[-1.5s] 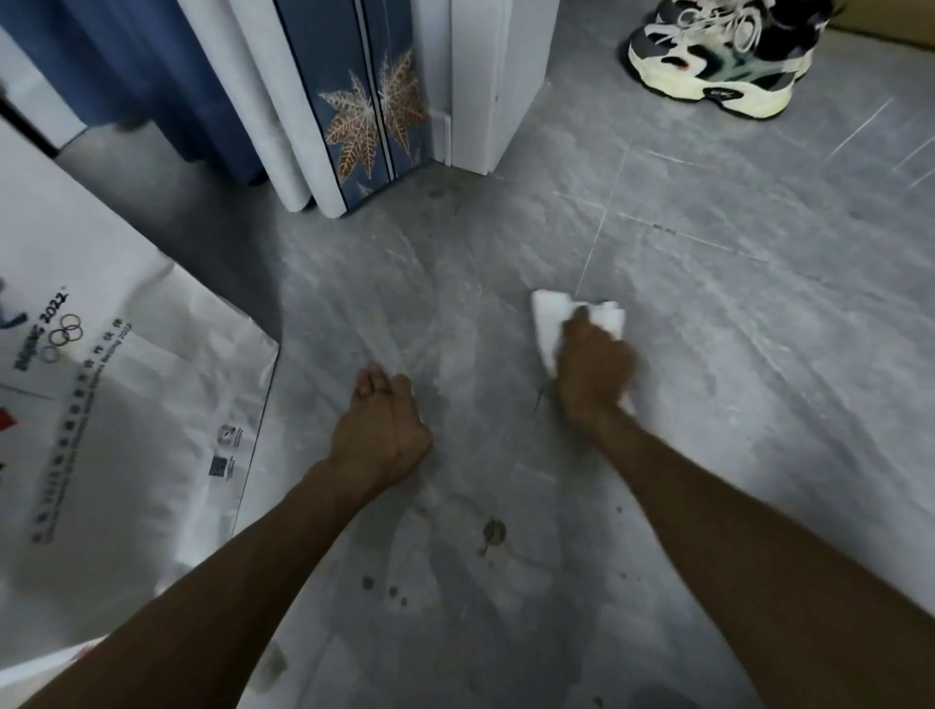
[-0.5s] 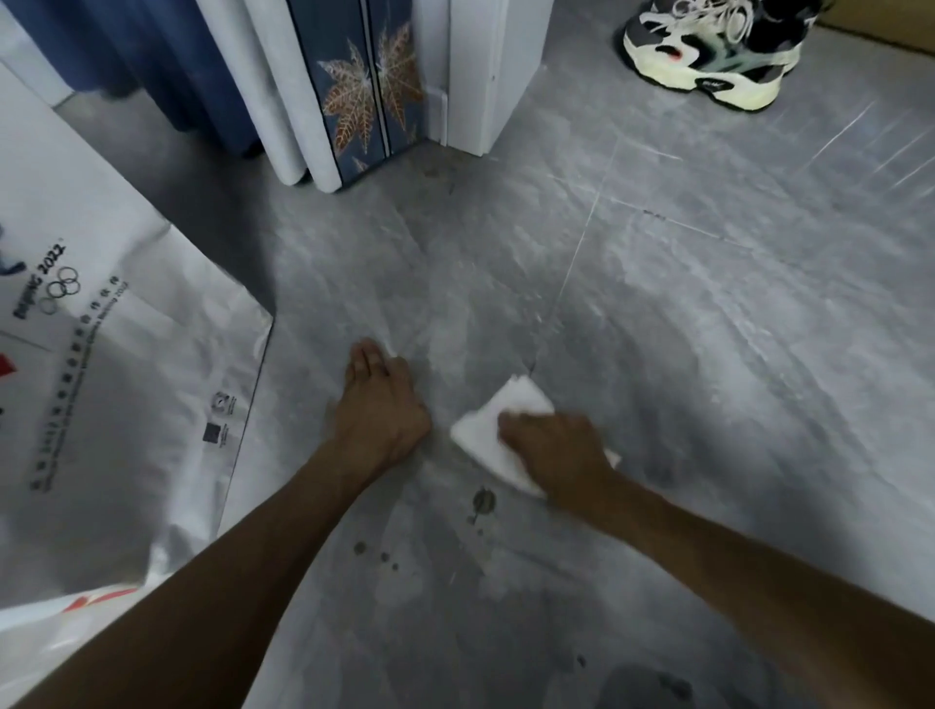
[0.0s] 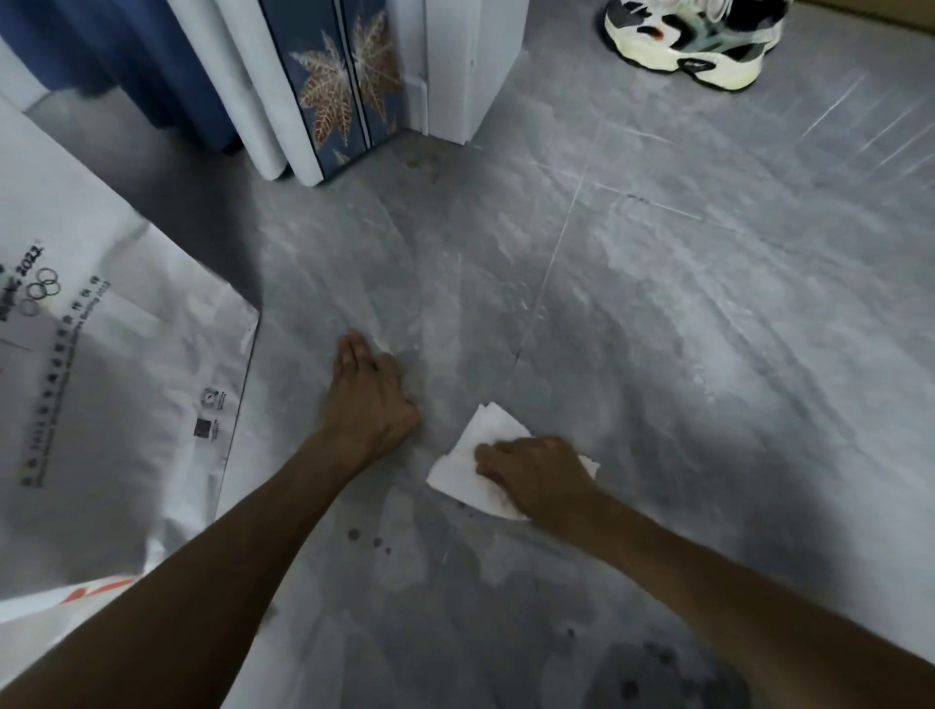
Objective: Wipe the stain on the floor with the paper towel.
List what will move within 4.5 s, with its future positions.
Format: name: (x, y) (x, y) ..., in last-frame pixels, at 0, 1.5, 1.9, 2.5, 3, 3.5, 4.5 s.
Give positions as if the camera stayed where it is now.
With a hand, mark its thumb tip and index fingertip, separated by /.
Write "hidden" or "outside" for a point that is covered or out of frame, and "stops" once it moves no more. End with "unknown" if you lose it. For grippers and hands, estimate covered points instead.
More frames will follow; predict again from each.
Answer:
white paper towel: (497, 463) (496, 526) (738, 607) outside outside (400, 661) (187, 649)
left hand: (402, 391)/(373, 351) (378, 480)/(363, 470) (509, 524)/(487, 476) (522, 537)/(495, 483) (526, 556)/(500, 504) (329, 605)/(335, 586) outside/(114, 702)
right hand: (499, 473)/(492, 466) (491, 535)/(492, 521) (713, 604)/(721, 618) outside outside (415, 668)/(402, 640) (180, 663)/(169, 642)

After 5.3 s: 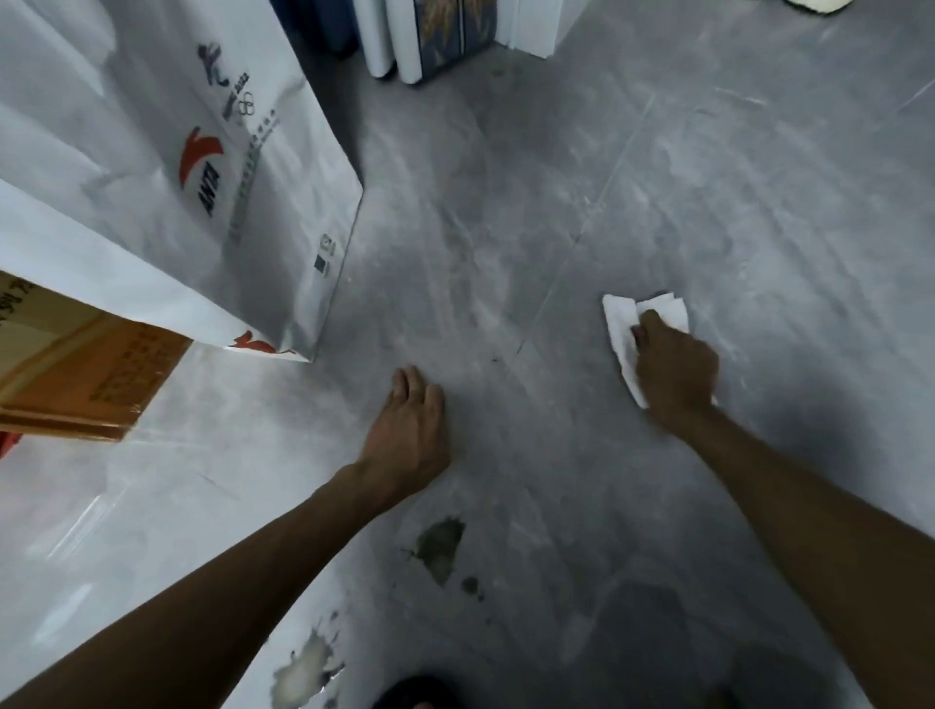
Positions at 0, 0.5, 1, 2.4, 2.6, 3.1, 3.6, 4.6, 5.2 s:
white paper towel: (647, 339) (493, 455) (505, 438) (648, 481) (547, 592) outside hidden outside outside
left hand: (430, 431)/(423, 415) (424, 395)/(421, 383) (441, 408)/(436, 399) (497, 495)/(498, 471) (498, 552)/(495, 529) outside unknown
right hand: (654, 330)/(658, 335) (504, 464)/(493, 458) (493, 438)/(488, 434) (643, 481)/(649, 480) (546, 575)/(546, 579) outside unknown

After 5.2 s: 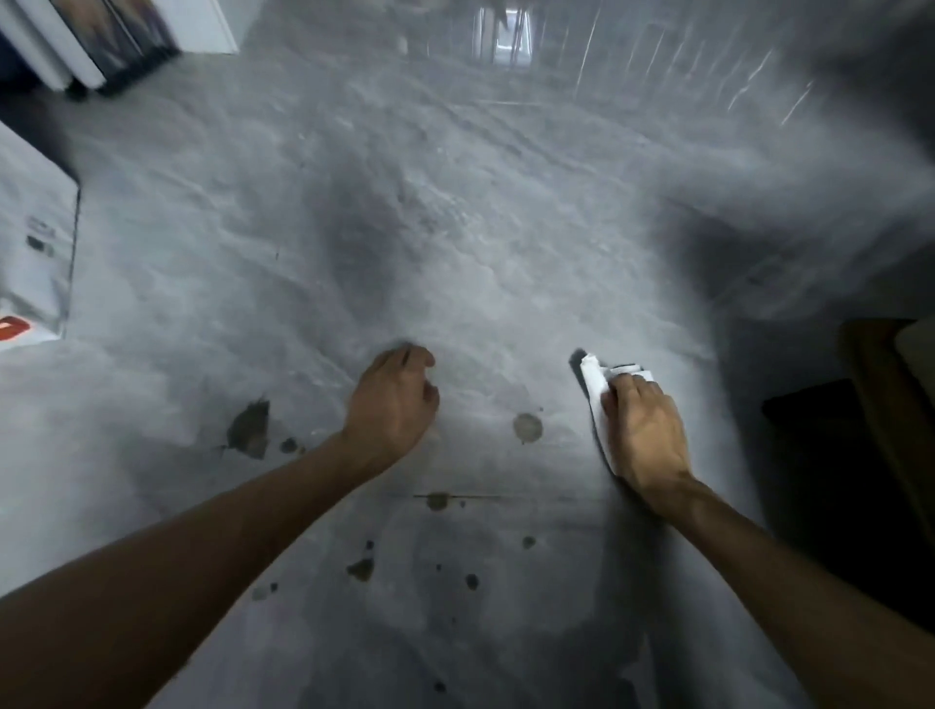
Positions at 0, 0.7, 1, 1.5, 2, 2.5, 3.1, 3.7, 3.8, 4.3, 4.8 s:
white paper towel: (614, 405) (637, 422) (659, 409) (609, 443) (440, 443) (551, 411) (385, 380) (238, 374) (145, 466) (206, 444) (551, 418)
left hand: (428, 380)/(429, 361) (630, 423)/(609, 425) (632, 430)/(623, 437) (432, 421)/(437, 411) (382, 402)/(372, 395) (356, 383)/(347, 376) (78, 452)/(66, 451) (55, 454)/(51, 452) (55, 460)/(56, 463) (105, 452)/(86, 445) (323, 446)/(303, 403)
right hand: (608, 395)/(614, 392) (653, 378)/(650, 402) (696, 378)/(700, 390) (599, 429)/(629, 424) (425, 439)/(423, 420) (518, 402)/(525, 397) (354, 387)/(366, 383) (213, 397)/(226, 389) (128, 487)/(143, 481) (215, 463)/(218, 458) (544, 422)/(559, 434)

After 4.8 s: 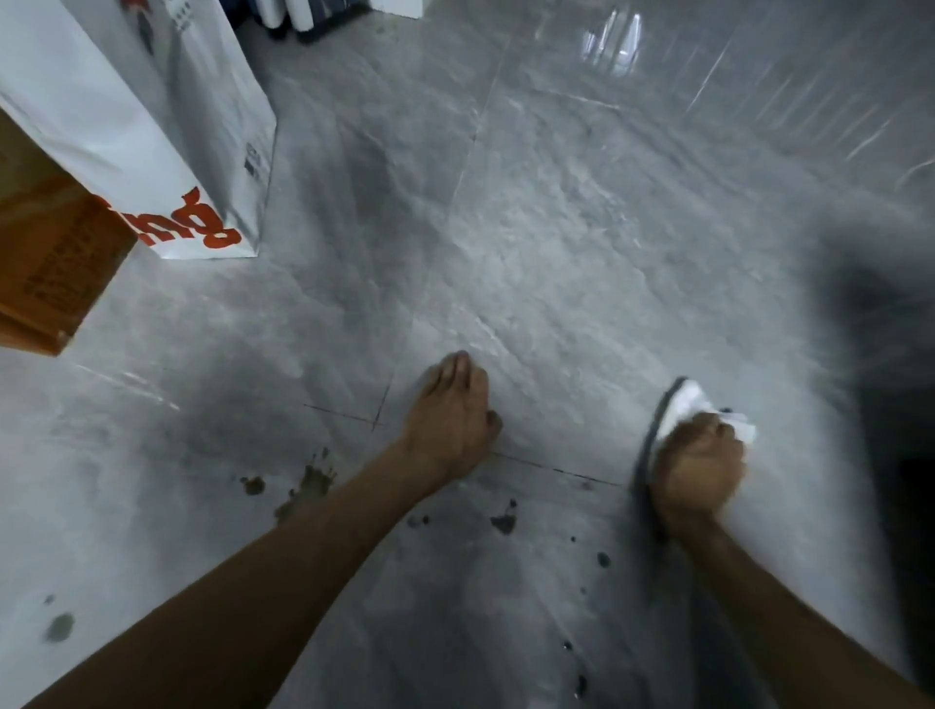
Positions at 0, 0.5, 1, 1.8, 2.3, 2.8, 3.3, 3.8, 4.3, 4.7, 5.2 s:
white paper towel: (695, 430) (875, 552) (723, 541) (500, 446) (312, 445) (288, 396) (424, 449) (400, 504) (326, 569) (732, 621) outside
left hand: (487, 407)/(467, 364) (526, 427)/(502, 382) (550, 466)/(535, 415) (95, 494)/(82, 494) (80, 509)/(70, 496) (90, 509)/(73, 499) (138, 503)/(105, 496) (206, 494)/(195, 481) (241, 512)/(210, 482) (493, 624)/(461, 567) outside/(521, 654)
right hand: (691, 432)/(698, 447) (858, 543)/(857, 554) (721, 561)/(726, 543) (499, 456)/(505, 458) (314, 441)/(316, 437) (298, 419)/(284, 394) (433, 456)/(439, 450) (408, 506)/(412, 491) (366, 585)/(357, 568) (683, 620)/(690, 605) outside

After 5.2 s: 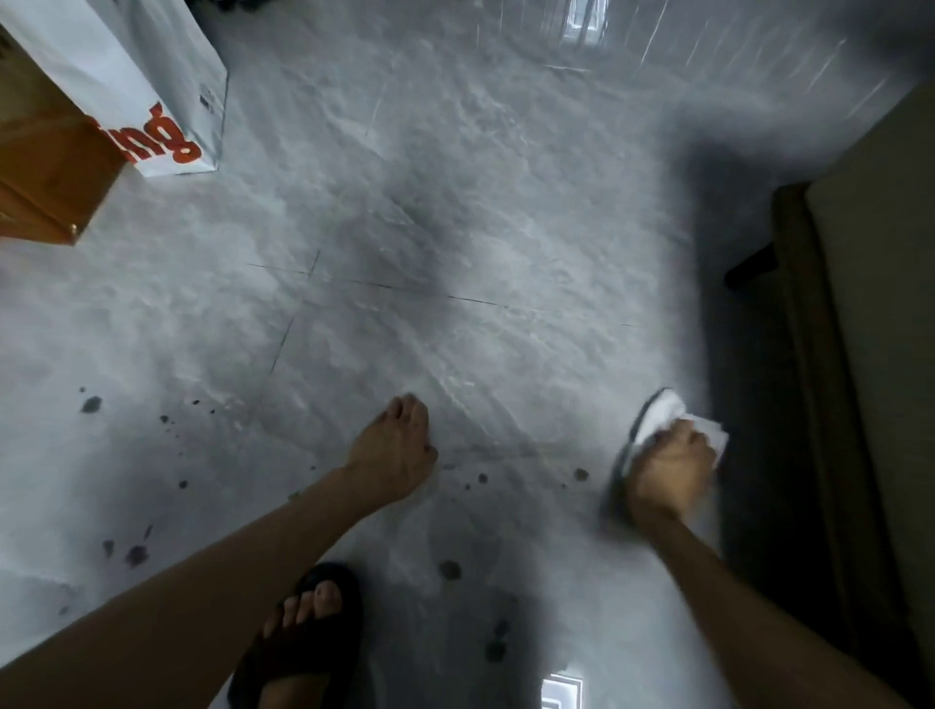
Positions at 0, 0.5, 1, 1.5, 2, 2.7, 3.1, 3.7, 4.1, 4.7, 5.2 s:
white paper towel: (672, 437) (538, 451) (505, 449) (624, 491) (559, 501) (538, 587) (404, 509) (370, 539) outside outside outside
left hand: (427, 444)/(412, 402) (422, 441)/(412, 396) (404, 438)/(392, 401) (359, 453)/(346, 408) (368, 457)/(352, 408) (359, 507)/(350, 453) (354, 485)/(349, 468) (354, 485)/(347, 468) (368, 564)/(371, 526) (354, 577)/(359, 524) (346, 580)/(353, 544)
right hand: (654, 439)/(661, 445) (532, 451)/(532, 450) (497, 456)/(509, 449) (602, 489)/(622, 485) (551, 512)/(568, 495) (537, 579)/(543, 573) (397, 528)/(406, 510) (355, 583)/(360, 558) outside outside outside

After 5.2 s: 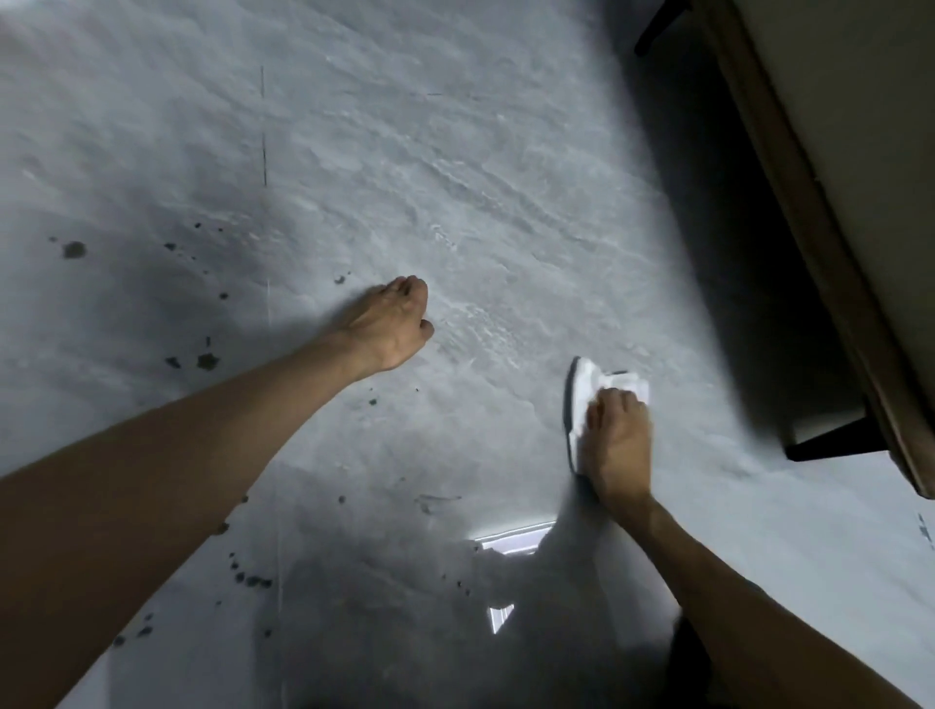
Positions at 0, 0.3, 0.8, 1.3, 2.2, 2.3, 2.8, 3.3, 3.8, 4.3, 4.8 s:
white paper towel: (603, 409) (418, 414) (409, 576) (381, 509) (380, 341) (316, 417) (472, 285) (412, 277) (326, 263) (296, 344) (206, 477)
left hand: (420, 316)/(413, 296) (412, 315)/(408, 302) (383, 320)/(392, 305) (290, 338)/(281, 330) (230, 359)/(220, 332) (250, 355)/(246, 328) (290, 297)/(292, 276) (249, 303)/(246, 282) (158, 327)/(149, 312) (140, 307)/(127, 303) (85, 334)/(74, 330)
right hand: (593, 410)/(593, 410) (428, 430)/(426, 414) (408, 582)/(402, 567) (401, 501)/(391, 494) (376, 349)/(380, 336) (328, 417)/(326, 404) (469, 289)/(478, 284) (395, 278)/(406, 270) (318, 259)/(318, 245) (307, 329)/(302, 320) (221, 492)/(207, 481)

